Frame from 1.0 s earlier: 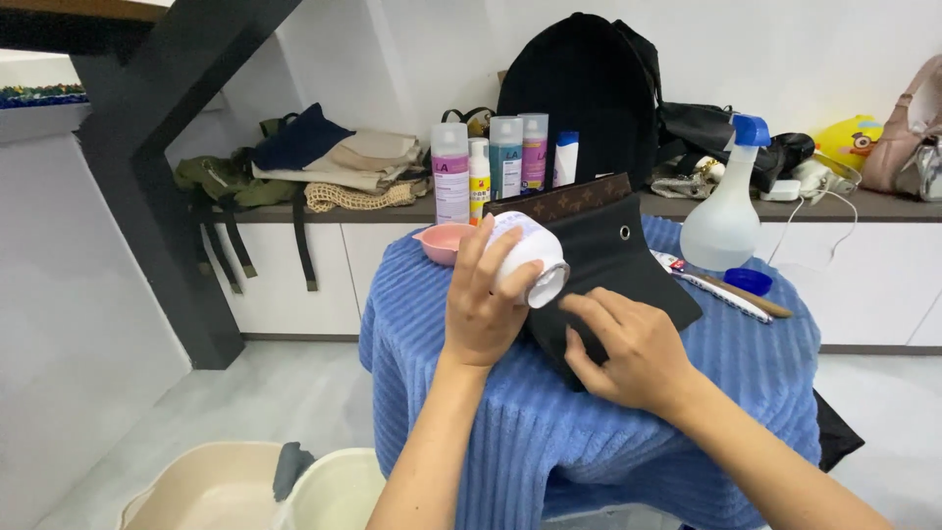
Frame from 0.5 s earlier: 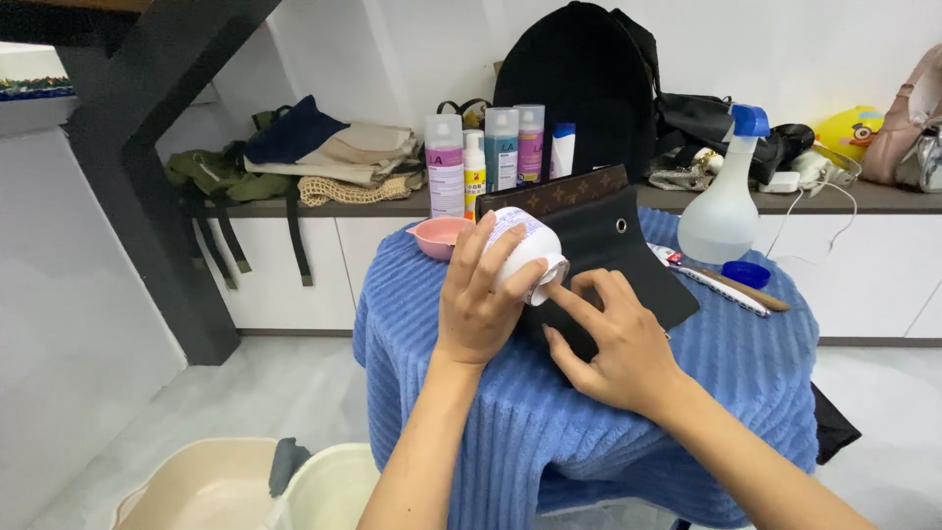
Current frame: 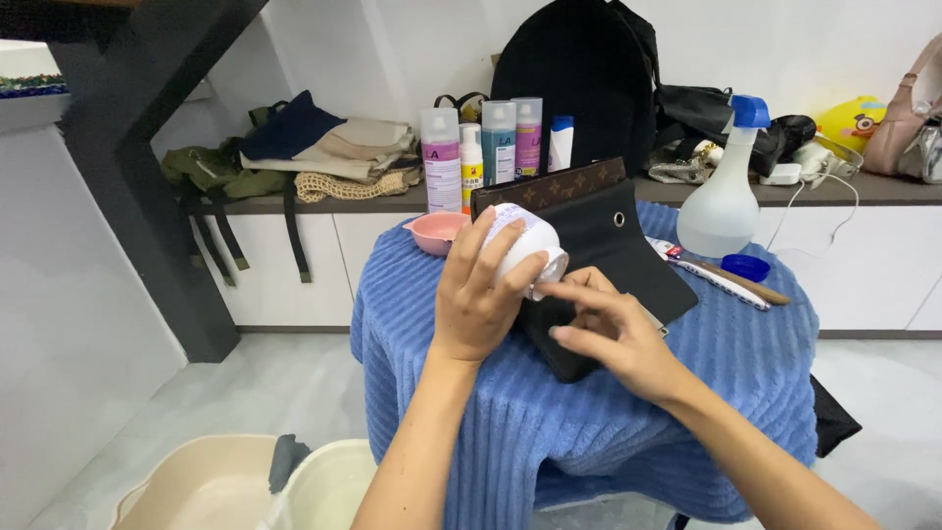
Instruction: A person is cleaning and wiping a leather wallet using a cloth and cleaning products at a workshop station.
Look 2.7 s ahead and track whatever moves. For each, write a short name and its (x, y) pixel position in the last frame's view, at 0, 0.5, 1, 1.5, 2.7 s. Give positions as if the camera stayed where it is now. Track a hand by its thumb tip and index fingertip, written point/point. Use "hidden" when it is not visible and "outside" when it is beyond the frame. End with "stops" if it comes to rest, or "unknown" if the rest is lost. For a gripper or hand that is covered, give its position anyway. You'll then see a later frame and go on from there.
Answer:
white cream jar: (525, 249) (532, 251) (515, 248) (409, 238) (432, 253)
left hand: (537, 260)/(546, 254) (545, 266)/(564, 260) (522, 259)/(528, 241) (449, 235)/(377, 224) (469, 265)/(407, 239)
right hand: (556, 342)/(540, 290) (563, 345)/(554, 294) (591, 349)/(556, 280) (596, 366)/(575, 316) (611, 389)/(599, 328)

